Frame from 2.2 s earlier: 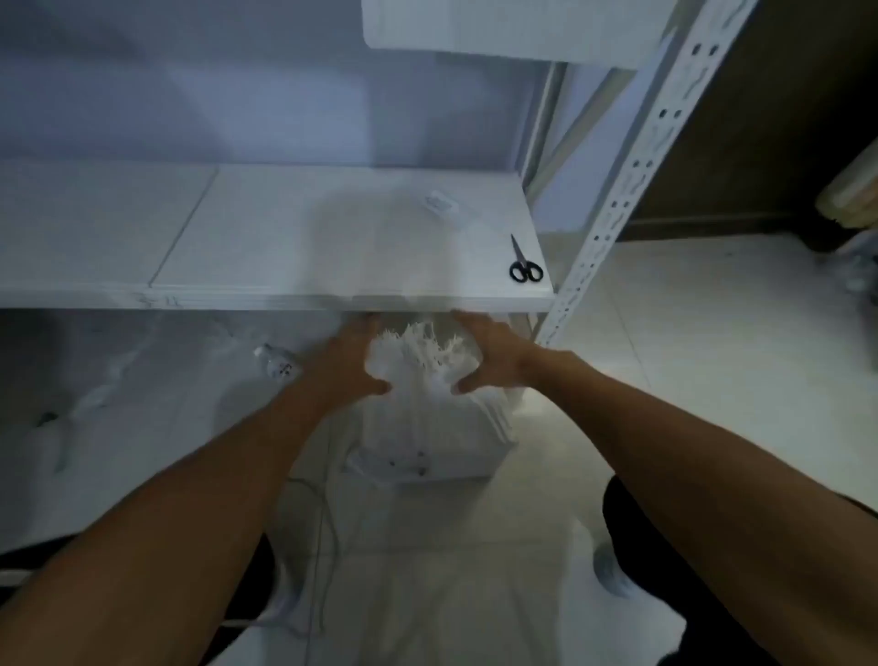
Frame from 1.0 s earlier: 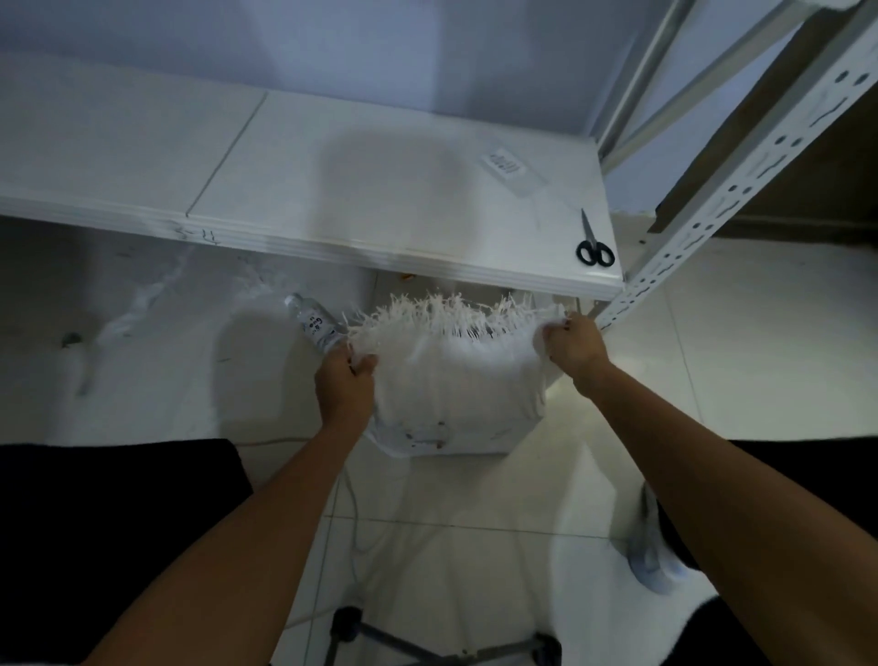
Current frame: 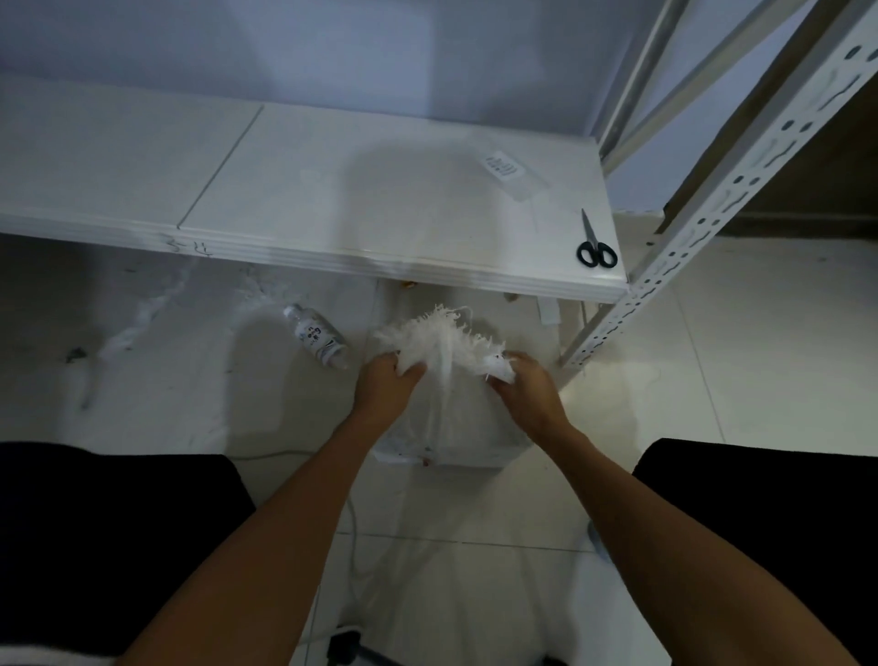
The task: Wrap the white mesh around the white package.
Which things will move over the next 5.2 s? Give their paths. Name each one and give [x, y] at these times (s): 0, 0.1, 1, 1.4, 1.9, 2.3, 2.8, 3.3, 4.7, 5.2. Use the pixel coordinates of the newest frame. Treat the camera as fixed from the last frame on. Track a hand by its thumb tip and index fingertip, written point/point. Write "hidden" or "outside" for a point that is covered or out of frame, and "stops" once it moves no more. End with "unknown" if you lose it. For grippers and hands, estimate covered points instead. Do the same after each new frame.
white woven mesh sack: [447, 391] [456, 395] [452, 422] [458, 416] [439, 428] [441, 421] [436, 416] [438, 420] [446, 422] [450, 414]
left hand: [421, 365]/[413, 371] [432, 376]/[427, 383] [448, 399]/[445, 393] [463, 435]/[434, 368] [438, 390]/[432, 384] [422, 383]/[419, 383] [446, 380]/[433, 368] [451, 388]/[442, 368] [452, 386]/[450, 379] [450, 392]/[438, 399]
right hand: [489, 380]/[492, 367] [491, 370]/[489, 361] [429, 407]/[448, 382] [442, 379]/[453, 377] [434, 399]/[432, 388] [439, 389]/[453, 381] [450, 390]/[454, 387] [436, 398]/[438, 384] [462, 398]/[451, 405] [516, 236]/[514, 248]

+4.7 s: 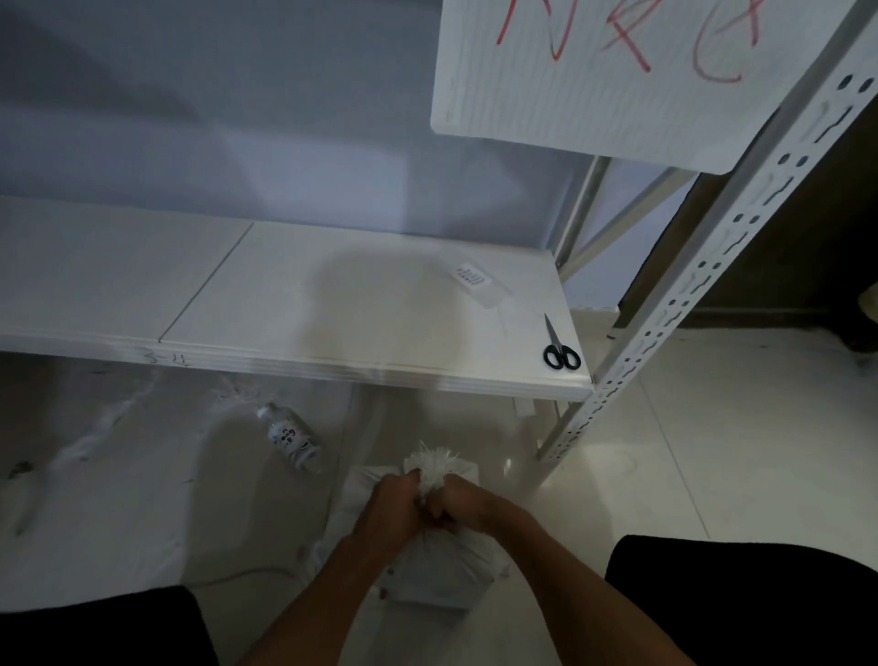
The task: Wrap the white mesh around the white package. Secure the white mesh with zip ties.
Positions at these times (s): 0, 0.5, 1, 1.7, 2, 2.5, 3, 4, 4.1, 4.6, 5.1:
white woven mesh sack: [425, 538] [407, 522] [393, 511] [407, 584] [406, 586] [425, 583] [417, 570] [409, 553] stops
thin white zip tie: [502, 323] hidden hidden [458, 438] [443, 495] hidden hidden hidden hidden hidden hidden
left hand: [431, 496]/[428, 486] [429, 503]/[417, 512] [434, 493]/[420, 504] [430, 507]/[419, 506] [426, 516]/[410, 498] [416, 497]/[412, 472] [417, 492]/[412, 501] [387, 513]/[389, 493] [382, 501]/[378, 493] [372, 501]/[371, 481] [361, 508]/[365, 508]
right hand: [441, 509]/[430, 519] [487, 345]/[485, 355] [515, 324]/[517, 320] [478, 458]/[473, 448] [447, 496]/[446, 502] [434, 514]/[435, 519] [423, 507]/[423, 512] [419, 498]/[427, 518] stops

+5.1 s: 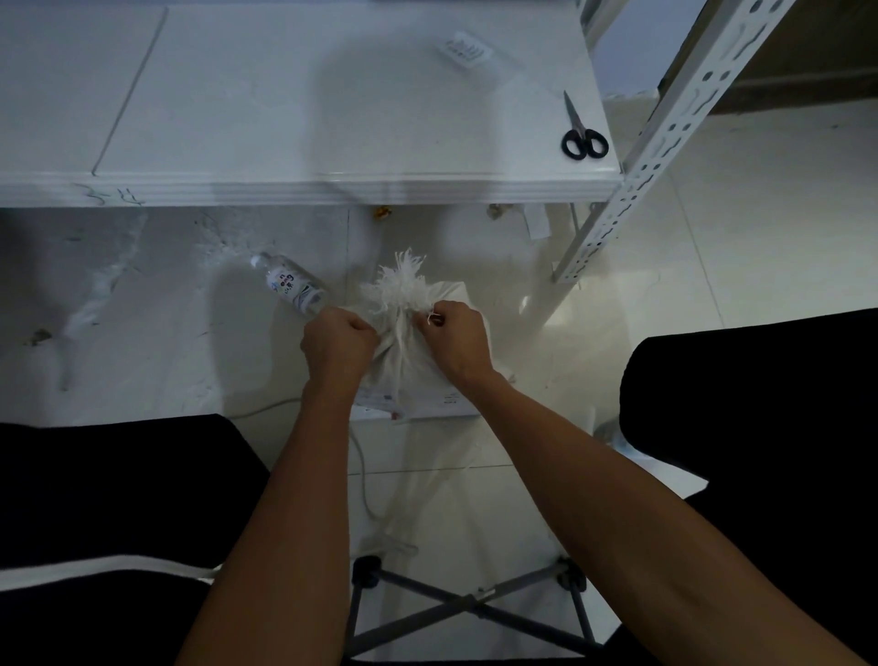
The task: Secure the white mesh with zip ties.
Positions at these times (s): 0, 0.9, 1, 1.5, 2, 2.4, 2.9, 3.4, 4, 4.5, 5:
left hand: [364, 332]/[369, 333] [435, 331]/[432, 332] [437, 329]/[434, 331] [439, 328]/[437, 334] [434, 333]/[431, 338] [440, 327]/[438, 332] [443, 326]/[434, 333] [436, 335]/[430, 336] [430, 330]/[426, 341] [374, 328]/[384, 344] [384, 326]/[389, 326]
right hand: [422, 315]/[431, 336] [446, 325]/[451, 318] [446, 323]/[454, 324] [438, 334]/[449, 343] [437, 336]/[446, 339] [440, 327]/[443, 333] [438, 331]/[441, 332] [436, 332]/[436, 332] [437, 329]/[441, 332] stops

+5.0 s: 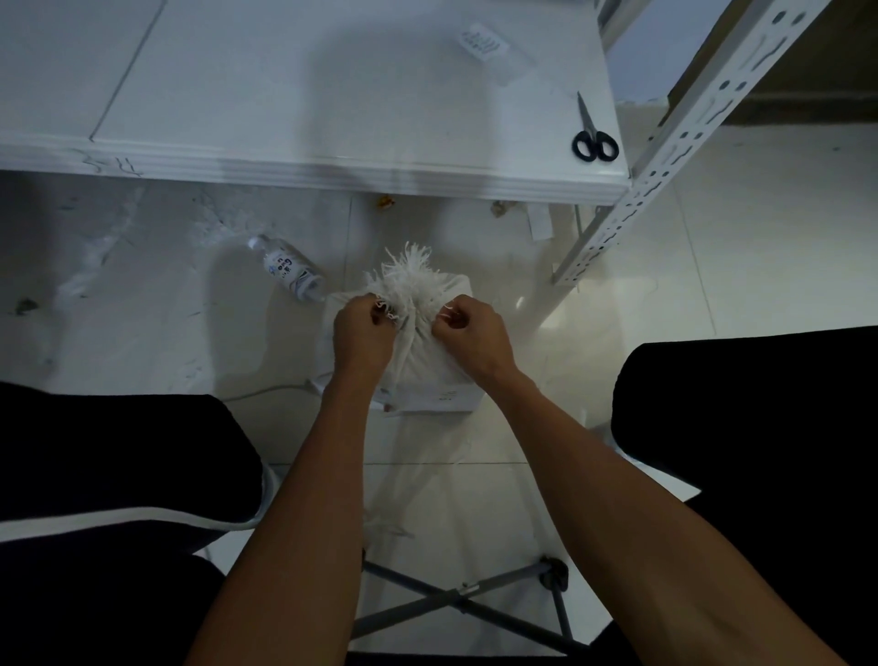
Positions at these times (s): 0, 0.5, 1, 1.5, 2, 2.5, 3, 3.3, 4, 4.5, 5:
thin white zip tie: hidden hidden hidden hidden [408, 346] [427, 341] [433, 347] [434, 342] stops
left hand: [383, 316]/[388, 316] [396, 304]/[401, 292] [385, 299]/[390, 305] [371, 330]/[366, 318] [405, 357]/[409, 363] [429, 343]/[419, 347] [431, 348]/[431, 349] [434, 339]/[434, 340] [437, 335]/[433, 341] [435, 336]/[435, 344] [431, 331]/[428, 335]
right hand: [442, 323]/[443, 327] [445, 306]/[445, 300] [439, 318]/[444, 312] [444, 325]/[444, 326] [425, 337]/[428, 338] [432, 336]/[444, 339] [439, 351]/[442, 346] [442, 346]/[443, 342] stops

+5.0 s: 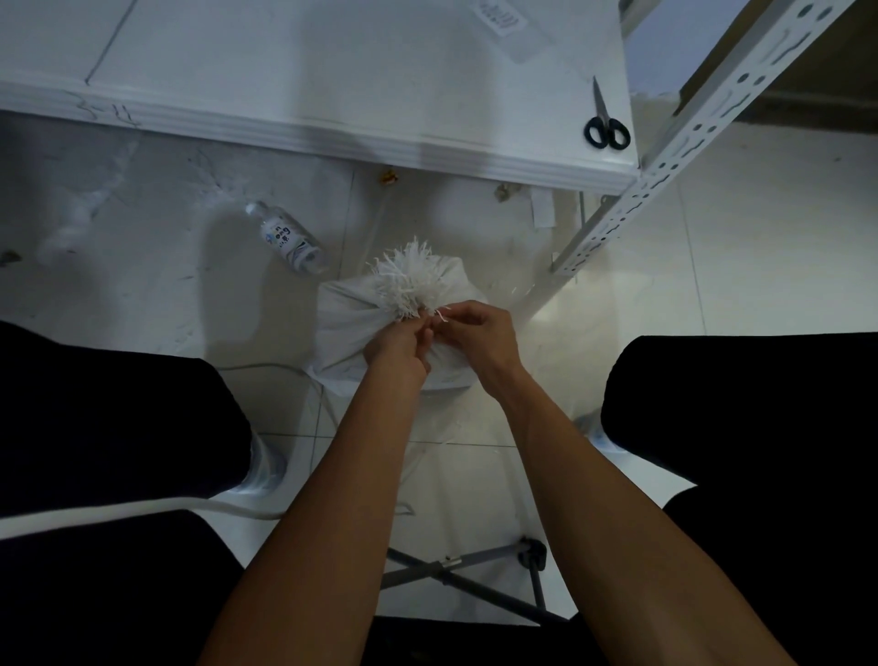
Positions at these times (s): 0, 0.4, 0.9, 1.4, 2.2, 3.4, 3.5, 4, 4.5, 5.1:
white woven mesh sack: [392, 314] [392, 314] [392, 314] [392, 314] [413, 321] [413, 329] [414, 332] [409, 332] [412, 333] [416, 339]
left hand: [430, 309]/[427, 312] [433, 312]/[424, 321] [434, 313]/[431, 316] [429, 314]/[422, 327] [413, 323]/[378, 300] [433, 325]/[415, 294] [430, 324]/[413, 294] [441, 315]/[421, 308] [440, 314]/[416, 316] [431, 320]/[419, 322]
right hand: [436, 323]/[440, 317] [434, 323]/[435, 314] [438, 318]/[435, 308] [440, 326]/[446, 308] [450, 318]/[441, 308] [444, 319]/[442, 321] [444, 320]/[442, 322] [447, 325]/[439, 328] [455, 329]/[443, 331] [473, 328]/[457, 329]

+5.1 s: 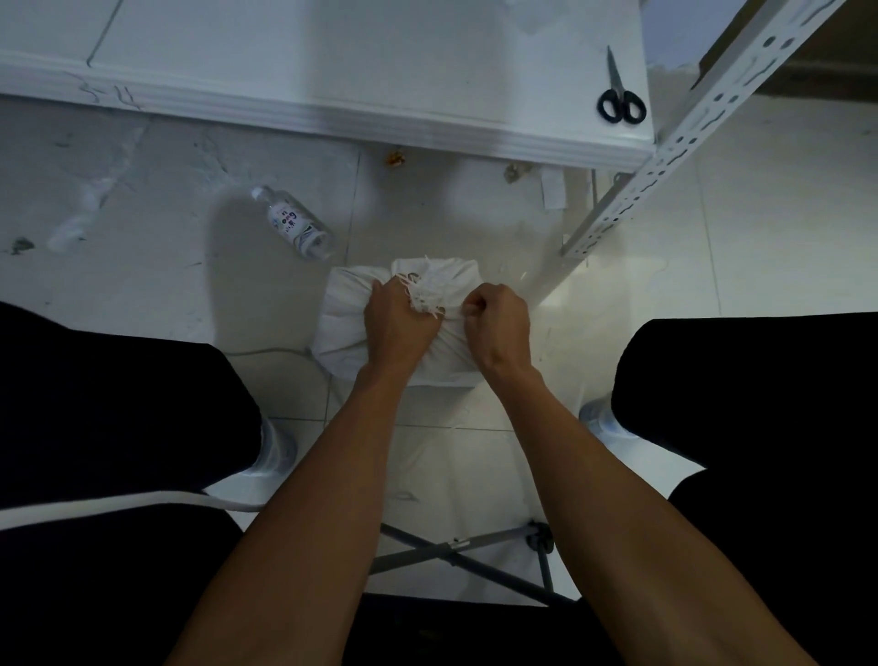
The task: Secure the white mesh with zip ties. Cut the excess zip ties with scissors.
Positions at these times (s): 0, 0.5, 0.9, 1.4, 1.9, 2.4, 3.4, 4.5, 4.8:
white woven mesh sack: [423, 321] [419, 325] [420, 321] [421, 346] [421, 346] [421, 346] [421, 346] [434, 293] [437, 281]
left hand: [438, 303]/[426, 305] [447, 302]/[427, 294] [440, 301]/[426, 292] [416, 267]/[412, 253] [399, 219]/[402, 197] [366, 91]/[375, 52] [446, 303]/[443, 215] [449, 238]/[437, 233] [442, 228]/[436, 231]
right hand: [481, 311]/[465, 312] [458, 313]/[452, 305] [461, 310]/[453, 305] [452, 297]/[447, 266] [467, 236]/[462, 194] [525, 106]/[519, 40] [561, 138]/[554, 105] [608, 93]/[642, 99] [614, 93]/[642, 103]

